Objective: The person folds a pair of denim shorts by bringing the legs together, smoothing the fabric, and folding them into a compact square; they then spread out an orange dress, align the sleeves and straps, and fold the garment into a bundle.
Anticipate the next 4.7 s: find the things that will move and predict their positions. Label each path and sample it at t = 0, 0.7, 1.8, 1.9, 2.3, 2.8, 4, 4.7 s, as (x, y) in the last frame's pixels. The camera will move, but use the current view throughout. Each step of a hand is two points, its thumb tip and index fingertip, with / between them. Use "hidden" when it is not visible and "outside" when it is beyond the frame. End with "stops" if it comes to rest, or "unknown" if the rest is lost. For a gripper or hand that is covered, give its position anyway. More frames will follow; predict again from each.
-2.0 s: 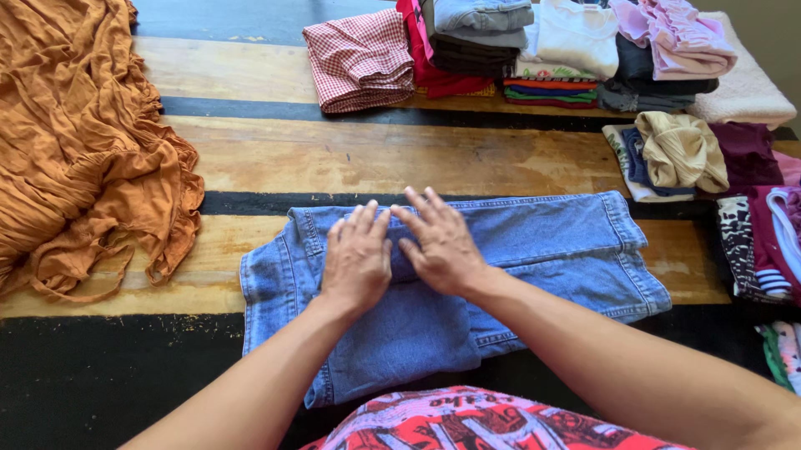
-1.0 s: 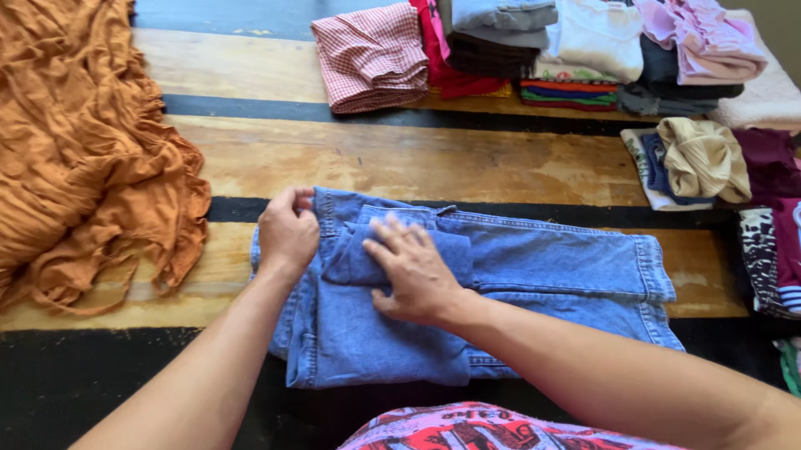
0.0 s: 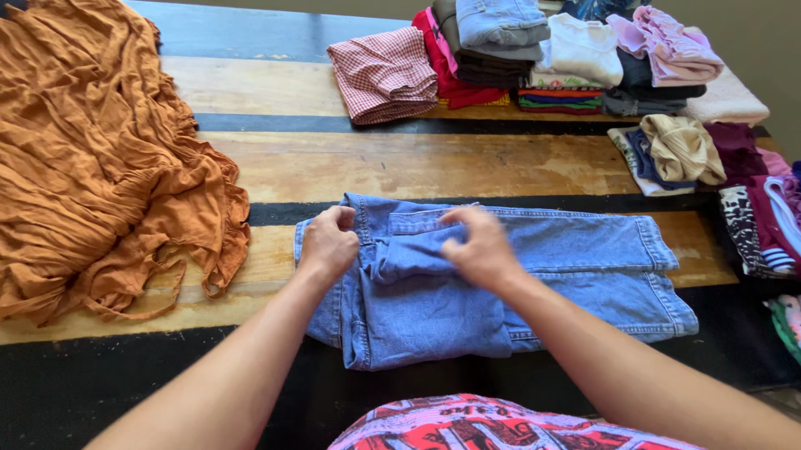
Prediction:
blue denim garment: (482, 283) (483, 275) (495, 277) (498, 278) (497, 281) (485, 277) (485, 270) (481, 275)
left hand: (352, 233)/(357, 216) (406, 245)/(387, 233) (435, 310)/(464, 269) (444, 349)/(482, 302) (411, 237)/(381, 179) (412, 277)/(410, 250) (400, 366)/(418, 310) (400, 201)/(358, 182)
right hand: (450, 243)/(446, 219) (483, 251)/(484, 239) (507, 307)/(509, 262) (506, 322)/(501, 248) (510, 259)/(488, 242) (488, 301)/(489, 249) (517, 349)/(501, 313) (478, 245)/(490, 195)

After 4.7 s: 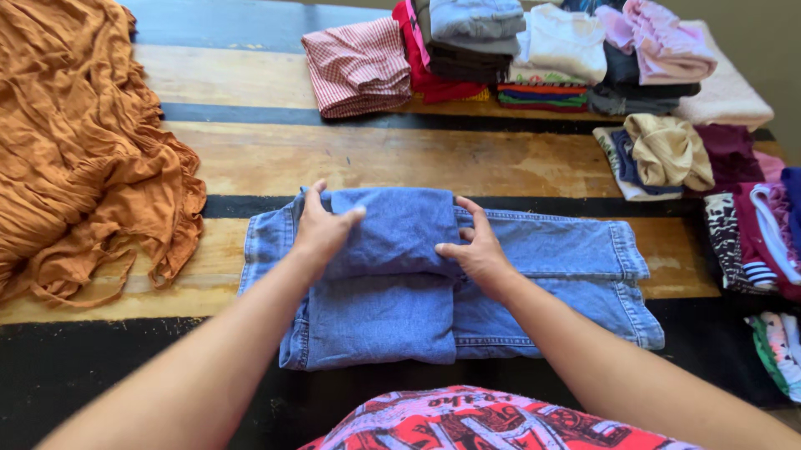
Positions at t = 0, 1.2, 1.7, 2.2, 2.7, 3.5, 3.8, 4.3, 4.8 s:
blue denim garment: (441, 280) (435, 289) (445, 290) (438, 277) (454, 299) (420, 299) (430, 297) (411, 296) (408, 294)
left hand: (362, 202)/(322, 182) (388, 259)/(378, 218) (392, 261)/(384, 221) (447, 290)/(442, 247) (454, 311)/(461, 270) (532, 280)/(535, 262) (488, 266)/(492, 265) (484, 289)/(476, 260) (495, 292)/(471, 242)
right hand: (437, 249)/(455, 199) (396, 268)/(402, 219) (424, 275)/(422, 240) (616, 253)/(652, 261) (625, 311)/(612, 304) (573, 282)/(572, 258) (524, 290)/(534, 261) (508, 323)/(503, 299) (542, 313)/(565, 303)

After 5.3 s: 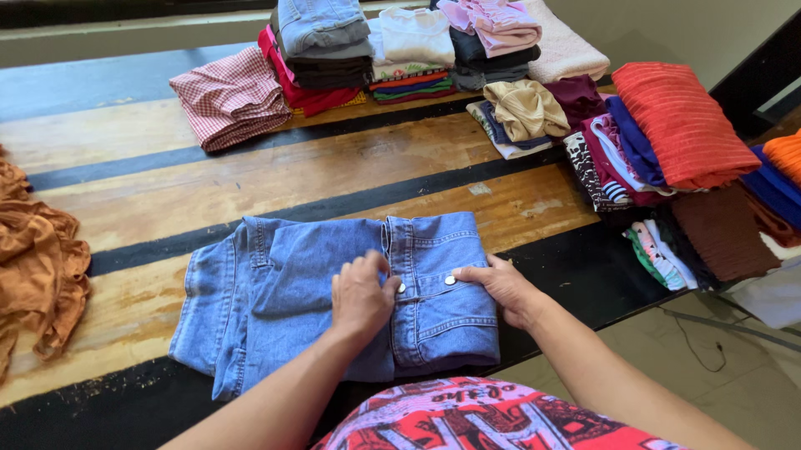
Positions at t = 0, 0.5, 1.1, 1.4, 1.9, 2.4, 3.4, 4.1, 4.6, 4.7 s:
blue denim garment: (340, 297) (374, 286) (390, 279) (390, 277) (352, 233) (362, 252) (362, 248) (366, 256) stops
left hand: (397, 280)/(385, 270) (412, 237)/(421, 234) (402, 271)/(390, 240) (406, 353)/(415, 302) (277, 246)/(293, 206) (286, 340)/(320, 287) (294, 307)/(316, 285) (300, 266)/(277, 264) (305, 246)/(282, 242) (304, 247)/(282, 242)
right hand: (455, 272)/(456, 264) (451, 245)/(470, 220) (503, 237)/(506, 230) (512, 288)/(530, 268) (405, 350)/(416, 355) (463, 300)/(425, 266) (435, 291)/(421, 275) (428, 266)/(426, 287) (417, 248)/(423, 252) (418, 249)/(437, 246)

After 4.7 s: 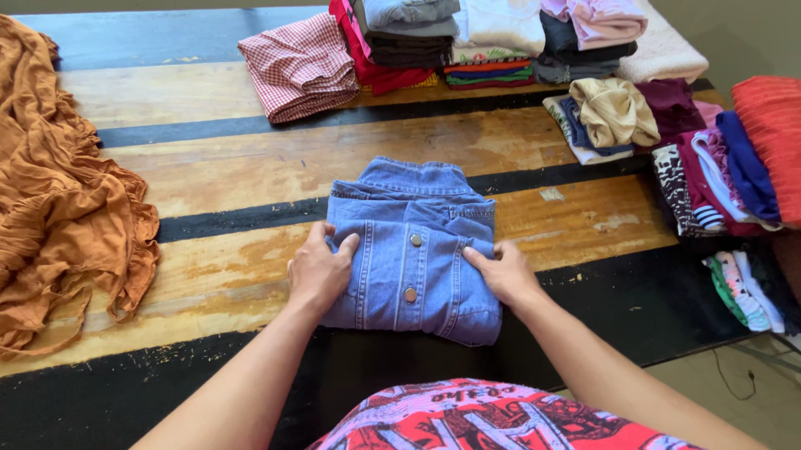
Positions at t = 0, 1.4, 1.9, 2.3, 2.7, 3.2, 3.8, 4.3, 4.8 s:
blue denim garment: (411, 254) (411, 250) (414, 242) (429, 163) (427, 213) (422, 211) (429, 220) (433, 183) (425, 186)
left hand: (355, 236)/(331, 228) (353, 243)/(322, 220) (362, 248)/(340, 232) (376, 161)/(362, 142) (360, 306)/(360, 269) (386, 256)/(370, 222) (375, 281)/(383, 273) (372, 156)/(380, 149) (370, 177)/(357, 147)
right hand: (467, 250)/(485, 248) (503, 139)/(528, 134) (460, 253)/(476, 232) (488, 152)/(499, 133) (503, 299)/(493, 282) (471, 265)/(498, 226) (482, 280)/(479, 266) (499, 169)/(486, 167) (478, 193)/(493, 171)

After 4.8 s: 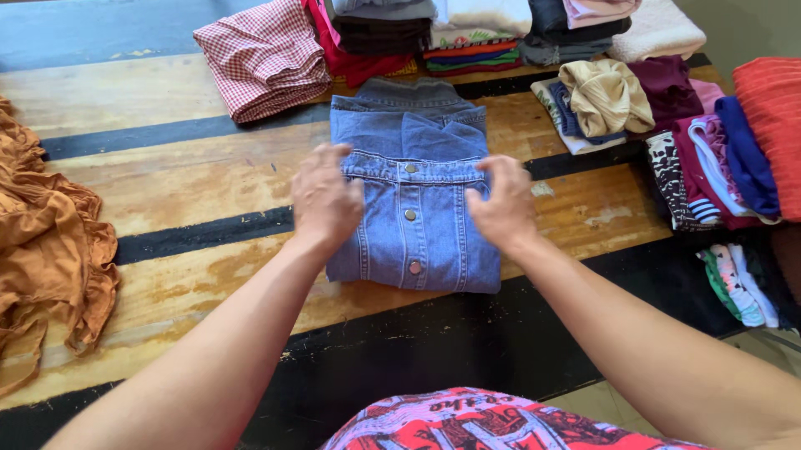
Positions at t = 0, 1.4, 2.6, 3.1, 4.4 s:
blue denim garment: (412, 190) (408, 288) (421, 204) (421, 256) (418, 252)
left hand: (352, 182)/(337, 150) (347, 324)/(361, 273) (352, 163)/(352, 189) (365, 273)/(337, 259) (389, 249)/(379, 211)
right hand: (469, 195)/(484, 171) (502, 331)/(469, 282) (482, 197)/(466, 223) (492, 256)/(499, 275) (432, 252)/(444, 212)

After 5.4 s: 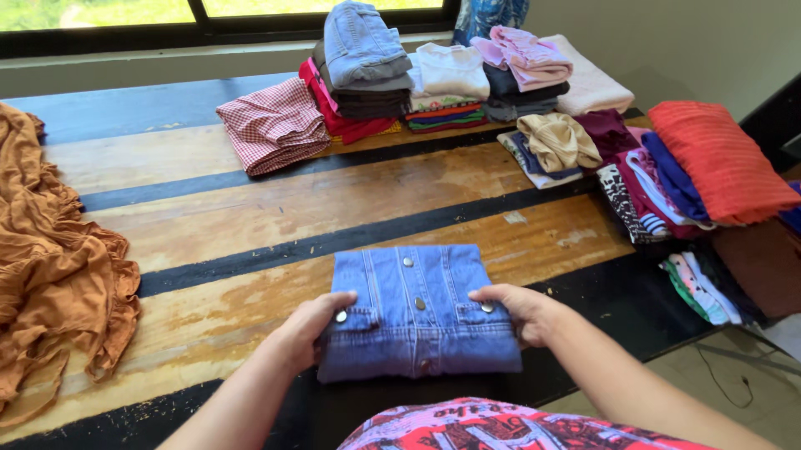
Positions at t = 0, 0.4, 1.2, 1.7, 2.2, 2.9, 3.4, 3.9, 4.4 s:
blue denim garment: (417, 310) (430, 244) (413, 310) (413, 328) (415, 328) (413, 320) (435, 297) (429, 304) (429, 291)
left hand: (351, 296)/(357, 310) (355, 274)/(361, 252) (390, 295)/(404, 251) (394, 370)/(413, 324) (414, 305)/(408, 266) (413, 327)/(403, 275) (396, 312)/(376, 273) (418, 295)/(418, 259) (421, 289)/(413, 252)
right hand: (474, 294)/(471, 304) (493, 274)/(489, 259) (451, 291)/(441, 268) (432, 311)/(433, 292) (409, 342)/(424, 288) (414, 332)/(419, 281) (439, 310)/(411, 265) (419, 300)/(424, 266) (420, 295)/(422, 257)

